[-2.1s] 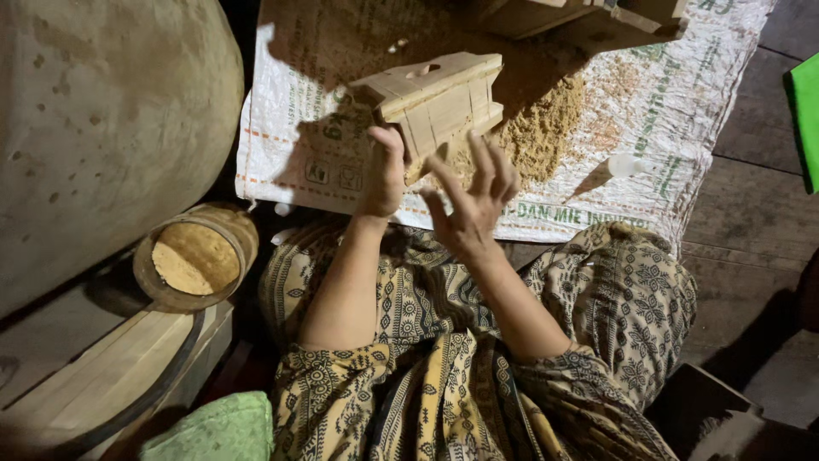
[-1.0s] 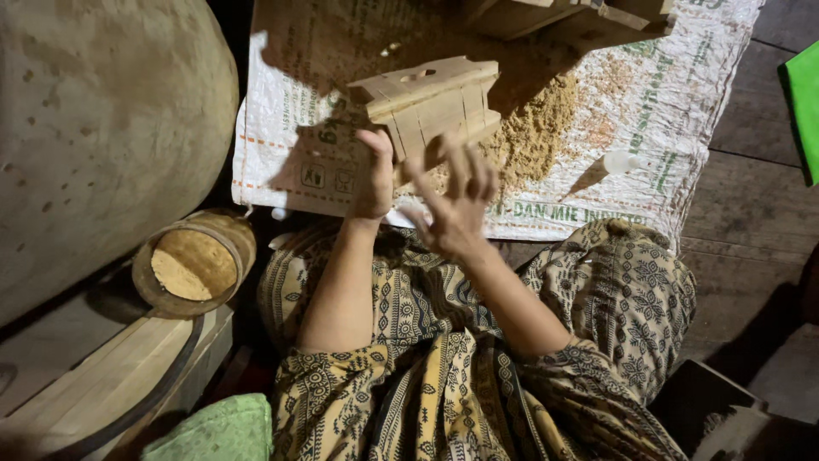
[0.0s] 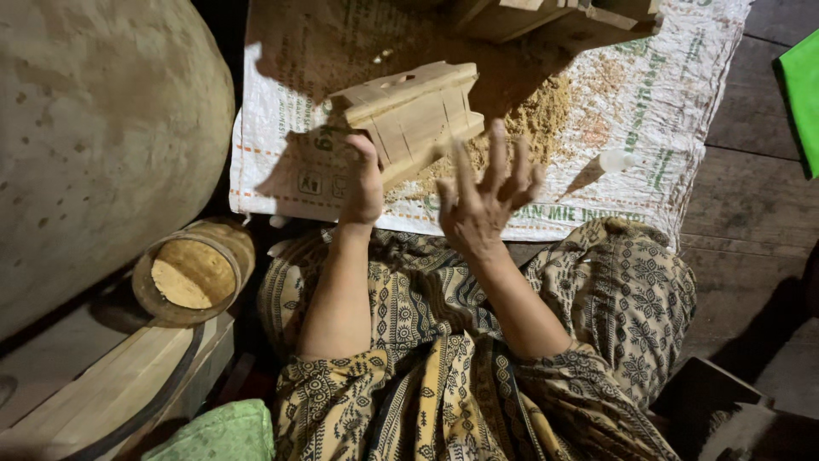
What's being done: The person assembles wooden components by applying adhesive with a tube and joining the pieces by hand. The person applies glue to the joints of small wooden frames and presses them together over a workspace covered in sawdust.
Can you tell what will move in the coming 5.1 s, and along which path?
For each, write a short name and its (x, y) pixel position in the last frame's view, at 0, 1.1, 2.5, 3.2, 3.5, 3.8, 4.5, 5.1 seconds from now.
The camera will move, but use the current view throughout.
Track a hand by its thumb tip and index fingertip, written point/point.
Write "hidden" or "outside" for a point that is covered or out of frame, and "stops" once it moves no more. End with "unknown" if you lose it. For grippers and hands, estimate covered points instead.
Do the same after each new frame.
small wooden box frame: (412, 118) (409, 126) (419, 124) (413, 132) (417, 137) (403, 126) (412, 140) (422, 145)
left hand: (356, 140)/(362, 101) (355, 130)/(349, 104) (363, 147)/(367, 117) (348, 145)/(364, 115) (346, 142)/(369, 112) (335, 144)/(363, 108) (341, 144)/(362, 137) (341, 137)/(372, 153)
right hand: (438, 178)/(455, 136) (494, 146)/(502, 130) (397, 217)/(388, 203) (514, 149)/(517, 152) (483, 163)/(493, 152) (525, 133)/(525, 126) (493, 162)/(493, 157) (477, 165)/(494, 153)

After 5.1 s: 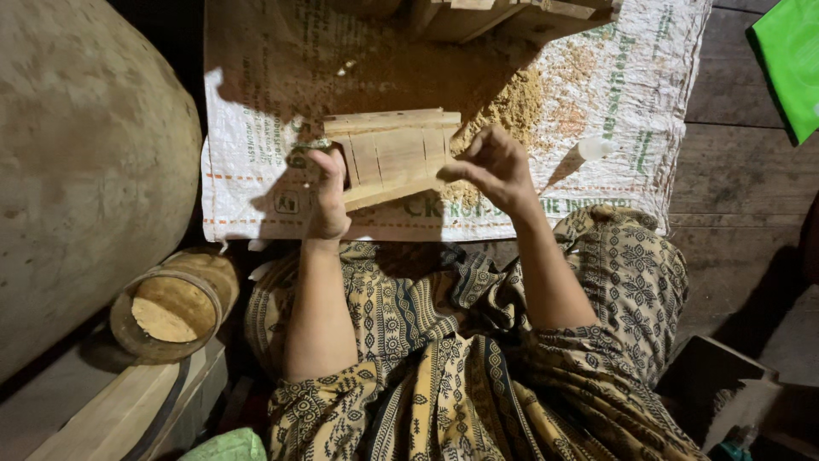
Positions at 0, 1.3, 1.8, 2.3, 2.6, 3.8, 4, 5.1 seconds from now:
left hand: (308, 156)/(343, 168) (335, 163)/(343, 137) (337, 164)/(350, 144) (329, 156)/(342, 132) (329, 152)/(340, 125) (327, 157)/(342, 129) (320, 158)/(334, 137) (342, 165)/(342, 128)
right hand: (446, 171)/(462, 158) (469, 169)/(471, 171) (457, 169)/(466, 151) (484, 161)/(483, 155) (480, 161)/(482, 164) (454, 167)/(465, 143) (466, 161)/(468, 144) (397, 215)/(398, 193)

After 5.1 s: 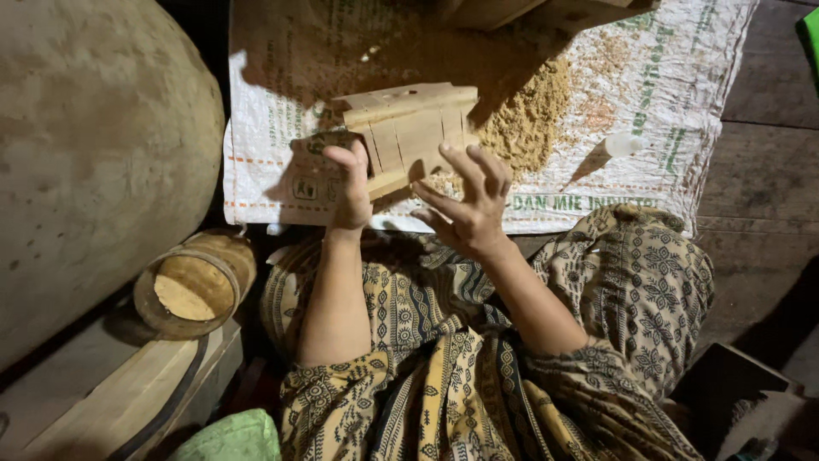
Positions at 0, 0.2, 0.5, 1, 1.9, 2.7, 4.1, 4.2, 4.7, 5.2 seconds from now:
small wooden box frame: (409, 134) (415, 134) (406, 131) (409, 133) (418, 141) (421, 147) (393, 133) (385, 134) (401, 129) (409, 125)
small white glue bottle: (621, 146) (621, 146) (621, 146) (621, 146) (621, 146) (621, 146) (631, 146) (629, 145) (492, 170) (418, 204)
left hand: (361, 155)/(362, 117) (364, 161)/(372, 116) (362, 162)/(365, 120) (370, 160)/(364, 127) (352, 154)/(368, 116) (349, 168)/(369, 140) (388, 178)/(308, 139) (357, 182)/(318, 143) (322, 152)/(358, 124) (353, 143)/(373, 118)
right hand: (414, 207)/(416, 185) (393, 212)/(391, 170) (454, 174)/(461, 177) (506, 156)/(507, 165) (454, 155)/(485, 128) (475, 149)/(487, 130) (605, 135)/(623, 139) (611, 135)/(623, 139) (475, 176)/(495, 162) (426, 208)/(426, 192)

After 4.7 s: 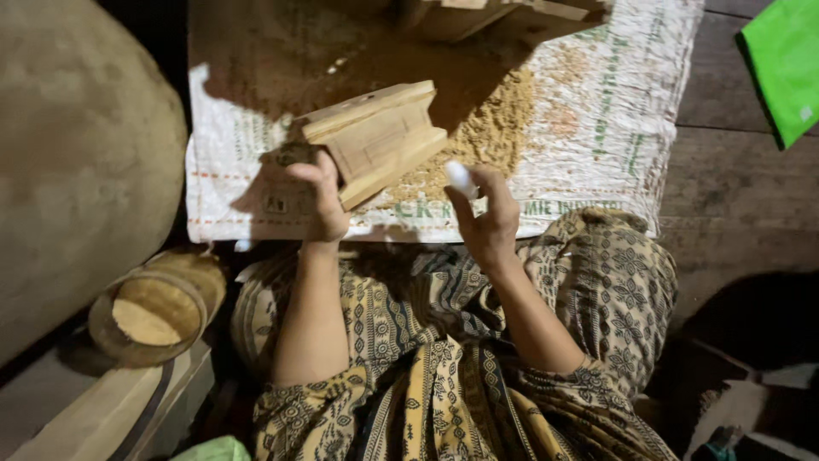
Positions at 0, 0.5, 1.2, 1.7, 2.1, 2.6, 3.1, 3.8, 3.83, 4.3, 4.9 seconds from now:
small wooden box frame: (371, 141) (380, 136) (380, 138) (379, 138) (377, 139) (381, 140) (380, 141) (383, 143) (383, 143) (383, 145) (386, 150)
small white glue bottle: (462, 181) (394, 214) (375, 221) (372, 221) (385, 217) (394, 214) (396, 212) (414, 202) (414, 202) (426, 197) (449, 187)
left hand: (290, 165)/(327, 135) (323, 155)/(343, 130) (326, 156)/(353, 135) (320, 163)/(350, 130) (325, 157)/(349, 124) (340, 157)/(358, 130) (336, 160)/(360, 129) (348, 159)/(355, 134) (342, 161)/(353, 133) (312, 164)/(339, 125) (318, 170)/(350, 130)
right hand: (447, 186)/(466, 172) (398, 219)/(398, 203) (383, 226)/(383, 216) (380, 226)/(380, 217) (392, 222)/(392, 214) (399, 220)/(401, 212) (404, 219)/(402, 210) (419, 208)/(419, 201) (419, 208)/(420, 200) (427, 204)/(430, 195) (455, 190)/(455, 179)

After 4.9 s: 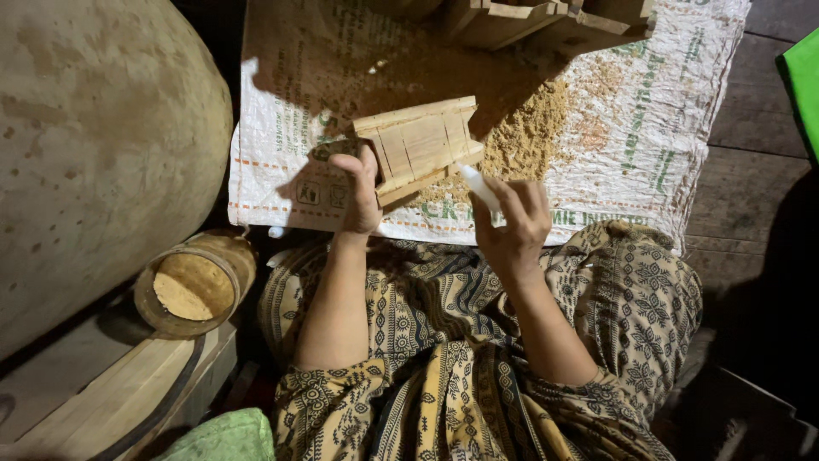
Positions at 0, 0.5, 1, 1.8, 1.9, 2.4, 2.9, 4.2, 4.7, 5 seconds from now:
small wooden box frame: (418, 147) (416, 147) (417, 150) (413, 142) (412, 141) (407, 139) (408, 140) (320, 130) (394, 190) (465, 239)
small white glue bottle: (479, 187) (476, 190) (487, 188) (470, 191) (447, 201) (430, 208) (441, 199) (572, 175) (568, 198) (577, 188)
left hand: (354, 162)/(385, 127) (349, 167)/(373, 137) (344, 167)/(370, 131) (362, 166)/(386, 128) (378, 155)/(387, 127) (344, 151)/(372, 132) (357, 153)/(392, 138) (328, 174)/(327, 169) (361, 209)/(359, 212) (428, 225)/(442, 224)
right hand: (483, 191)/(485, 180) (473, 194)/(479, 186) (484, 191)/(490, 183) (469, 194)/(472, 189) (445, 206)/(446, 197) (430, 215)/(431, 205) (440, 210)/(445, 202) (574, 192)/(593, 180) (568, 210)/(590, 191) (497, 241)/(518, 213)

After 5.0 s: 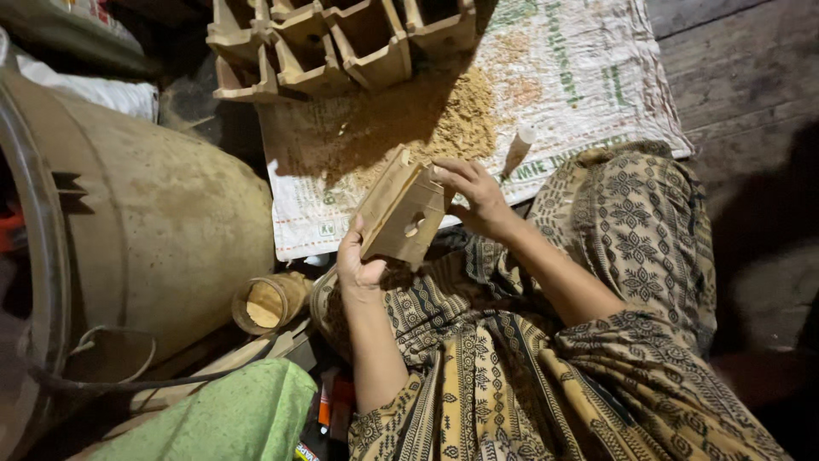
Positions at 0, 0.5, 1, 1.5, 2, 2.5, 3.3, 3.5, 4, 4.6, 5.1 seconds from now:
small wooden box frame: (402, 211) (424, 210) (419, 213) (410, 218) (365, 177) (340, 167) (374, 173) (378, 173) (384, 173) (379, 174) (391, 177)
left hand: (363, 209)/(380, 207) (333, 224)/(379, 220) (401, 237)/(399, 244) (392, 243)/(382, 239) (356, 192)/(345, 186) (326, 183)/(327, 180) (362, 188)/(356, 186) (374, 196)/(362, 190) (381, 196)/(371, 190) (375, 189)/(367, 189) (382, 196)/(375, 191)
right hand: (439, 206)/(430, 177) (445, 189)/(462, 210) (461, 173)/(465, 190) (456, 178)/(456, 192) (462, 169)/(463, 162) (460, 144)/(455, 118) (447, 148)/(450, 151) (424, 159)/(429, 161) (422, 168)/(427, 158) (425, 172)/(427, 160) (423, 179)/(429, 164)

